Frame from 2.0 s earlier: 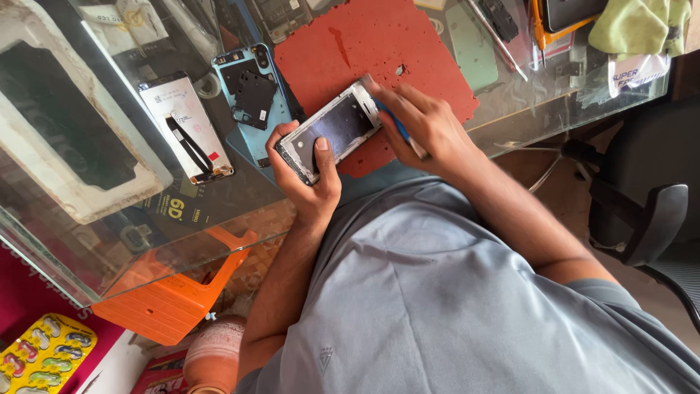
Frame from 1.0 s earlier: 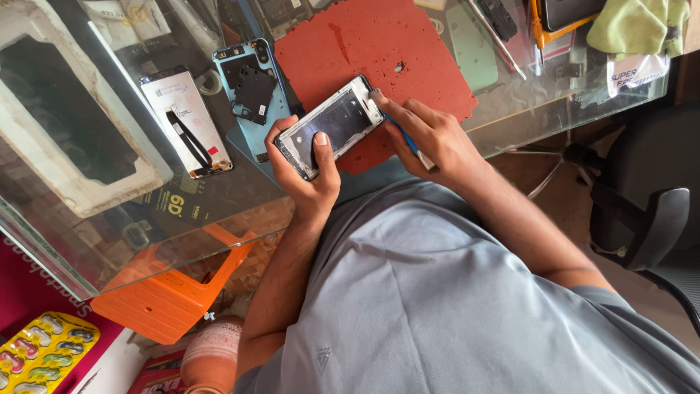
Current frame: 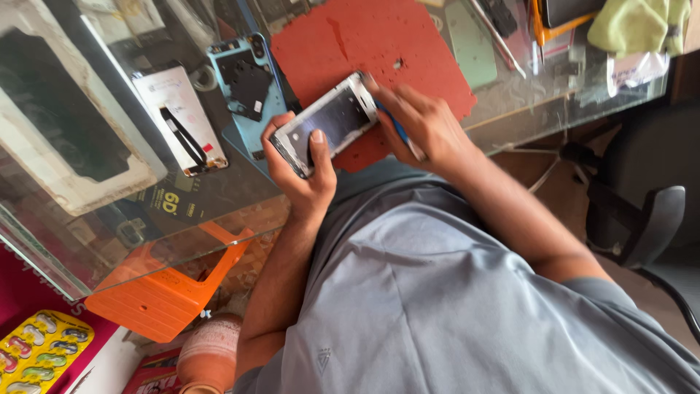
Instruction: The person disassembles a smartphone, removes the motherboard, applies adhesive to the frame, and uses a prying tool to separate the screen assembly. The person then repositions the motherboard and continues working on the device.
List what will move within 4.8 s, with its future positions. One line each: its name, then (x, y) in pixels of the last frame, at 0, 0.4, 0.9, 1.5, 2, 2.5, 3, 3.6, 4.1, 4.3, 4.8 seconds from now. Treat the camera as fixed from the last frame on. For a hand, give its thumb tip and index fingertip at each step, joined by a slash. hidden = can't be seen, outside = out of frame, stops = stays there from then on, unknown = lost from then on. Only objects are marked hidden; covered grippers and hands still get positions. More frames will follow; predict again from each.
blue-handled cleaning tool: (398, 127) (393, 118) (409, 153) (400, 126) (406, 139) (419, 161) (399, 120) (401, 128) (393, 132) (411, 137) (404, 128)
right hand: (382, 118)/(372, 80) (375, 108)/(364, 75) (393, 142)/(380, 103) (385, 117)/(371, 82) (389, 125)/(374, 88) (401, 147)/(382, 111) (383, 108)/(367, 74) (377, 118)/(355, 85) (374, 121)/(352, 91) (392, 121)/(374, 97) (385, 112)/(369, 86)

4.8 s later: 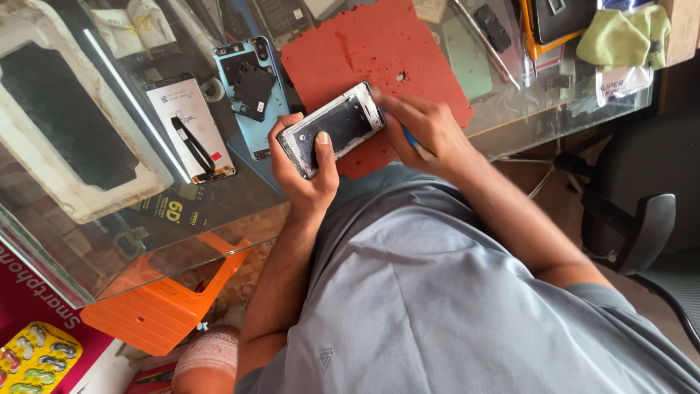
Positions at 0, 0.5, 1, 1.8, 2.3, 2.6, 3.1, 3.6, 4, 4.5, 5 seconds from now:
blue-handled cleaning tool: (408, 135) (402, 139) (418, 171) (417, 152) (423, 107) (442, 60) (421, 96) (416, 99) (397, 93) (394, 100) (387, 106)
left hand: (323, 134)/(298, 115) (320, 131)/(296, 113) (322, 131)/(296, 113) (322, 131)/(298, 110) (320, 126)/(299, 103) (322, 129)/(295, 106) (328, 126)/(306, 105) stops
right hand: (390, 119)/(375, 95) (390, 123)/(377, 91) (403, 152)/(386, 124) (399, 134)/(383, 110) (414, 104)/(419, 65) (437, 102)/(442, 57) (423, 109)/(411, 77) (408, 112)/(387, 76) (399, 112)/(378, 70) (402, 128)/(385, 86) (401, 128)/(383, 88)

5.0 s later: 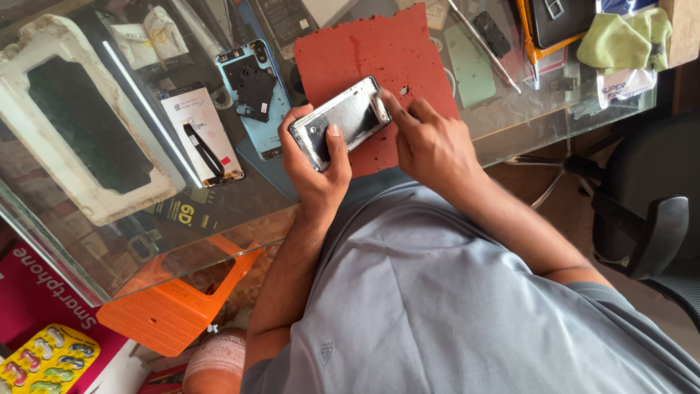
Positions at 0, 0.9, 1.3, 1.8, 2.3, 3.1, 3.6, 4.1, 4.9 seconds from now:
smartphone frame: (339, 123) (341, 125) (347, 127) (344, 129) (334, 118) (337, 96) (334, 97) (348, 129) (348, 129)
blue-handled cleaning tool: (389, 109) (420, 137) (403, 124) (399, 116) (398, 97) (408, 125) (345, 61) (367, 69) (374, 81)
left hand: (334, 129)/(312, 109) (335, 131)/(310, 114) (340, 139)/(315, 123) (337, 137)/(313, 121) (324, 122)/(301, 100) (324, 72)/(307, 52) (325, 68)/(312, 50) (353, 106)/(332, 83) (349, 90)/(338, 70)
right hand: (404, 130)/(385, 92) (416, 152)/(396, 115) (420, 154)/(397, 121) (424, 150)/(403, 116) (397, 113)/(376, 74) (417, 144)/(390, 112) (352, 83)/(319, 47) (400, 98)/(369, 63) (404, 114)/(376, 79)

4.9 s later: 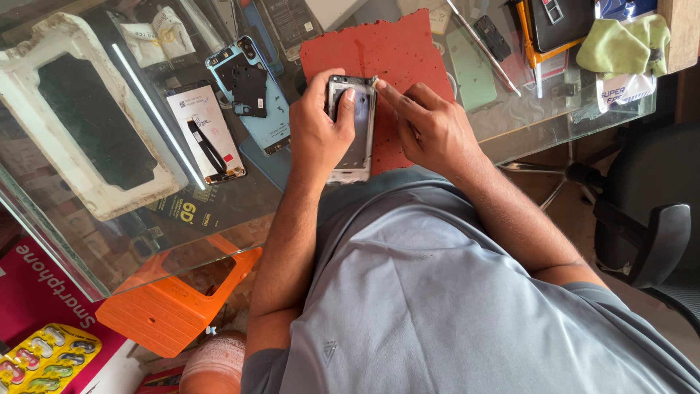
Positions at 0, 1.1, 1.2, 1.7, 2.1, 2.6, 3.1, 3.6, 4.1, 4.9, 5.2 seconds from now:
smartphone frame: (351, 129) (385, 115) (387, 116) (386, 115) (382, 113) (385, 114) stops
blue-handled cleaning tool: (377, 82) (410, 95) (408, 99) (412, 103) (415, 105) (406, 94) (432, 119) (420, 110) (429, 123) (418, 108) (434, 126)
left hand: (352, 90)/(341, 71) (399, 143)/(369, 77) (400, 142)/(368, 78) (401, 137)/(370, 74) (400, 133)/(369, 78) (404, 134)/(374, 81) (400, 129)/(370, 78) (399, 129)/(371, 81) (401, 129)/(370, 79) (404, 134)/(371, 85) (403, 128)/(370, 82)
right hand: (406, 115)/(380, 80) (439, 120)/(415, 94) (432, 126)/(411, 98) (421, 129)/(397, 90) (415, 135)/(394, 85) (408, 122)/(390, 76) (436, 140)/(413, 101) (430, 135)/(407, 98) (434, 152)/(417, 105) (440, 141)/(419, 103) (431, 146)/(414, 108)

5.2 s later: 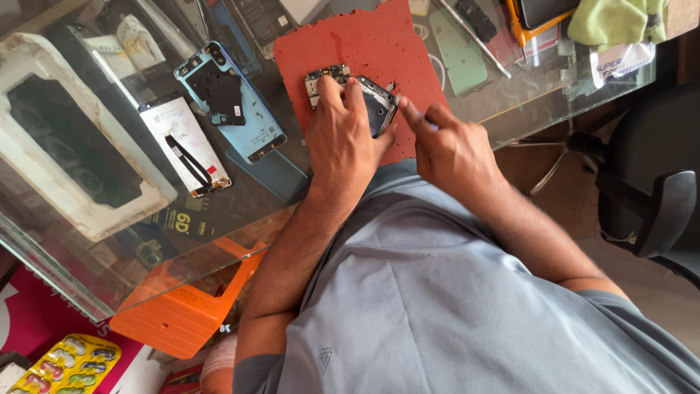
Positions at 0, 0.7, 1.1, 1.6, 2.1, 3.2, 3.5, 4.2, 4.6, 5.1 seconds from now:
blue-handled cleaning tool: (424, 121) (424, 130) (416, 122) (423, 126) (413, 115) (418, 138) (424, 130) (400, 104) (385, 94) (388, 95)
right hand: (422, 143)/(402, 105) (424, 144)/(402, 103) (417, 144)/(395, 104) (422, 142)/(400, 104) (420, 144)/(398, 100) (423, 155)/(400, 114) (421, 148)/(401, 105) (405, 129)/(382, 87) (396, 125)/(370, 79) (397, 128)/(371, 83)

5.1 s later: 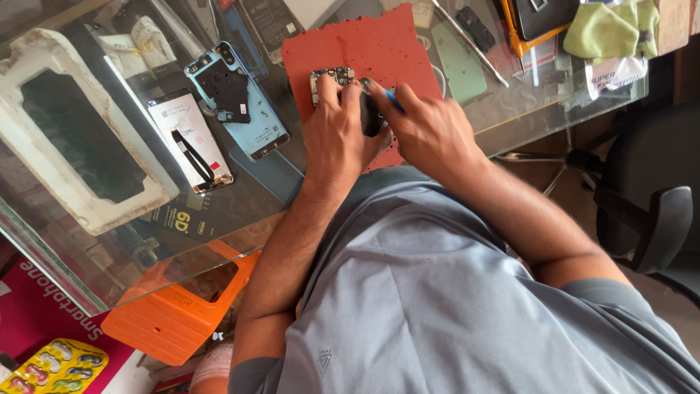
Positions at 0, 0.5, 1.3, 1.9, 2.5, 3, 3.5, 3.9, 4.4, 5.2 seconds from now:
blue-handled cleaning tool: (392, 98) (388, 99) (390, 100) (385, 94) (382, 99) (385, 104) (392, 107) (383, 98) (405, 120) (421, 131)
right hand: (399, 132)/(376, 87) (398, 130)/(376, 87) (395, 126)/(368, 88) (392, 131)/(366, 88) (393, 126)/(365, 87) (395, 126)/(367, 88) (397, 127)/(367, 89) (398, 131)/(369, 92) (411, 137)/(381, 104) (429, 146)/(397, 117)

